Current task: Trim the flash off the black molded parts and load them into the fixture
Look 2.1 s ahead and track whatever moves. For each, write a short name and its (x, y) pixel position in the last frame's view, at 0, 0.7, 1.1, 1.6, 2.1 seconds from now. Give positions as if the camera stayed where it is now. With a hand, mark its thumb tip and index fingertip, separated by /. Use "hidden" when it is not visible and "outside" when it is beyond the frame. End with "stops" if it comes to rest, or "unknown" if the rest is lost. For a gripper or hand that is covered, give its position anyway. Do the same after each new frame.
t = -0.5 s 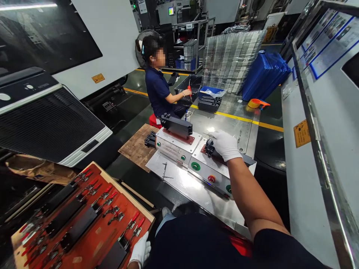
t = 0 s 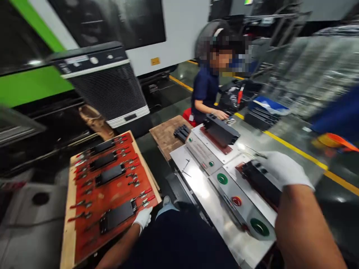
black molded part: (222, 130) (222, 130) (222, 130) (198, 133) (169, 136)
thin metal trimming knife: (254, 152) (187, 174) (184, 164) (179, 147) (172, 125)
left hand: (152, 205)/(154, 213) (148, 213)/(147, 222) (141, 224)/(141, 236) (141, 250)/(145, 256) (128, 253)/(131, 256)
right hand: (254, 159)/(252, 162) (193, 180)/(191, 182) (198, 152)/(200, 157) unknown

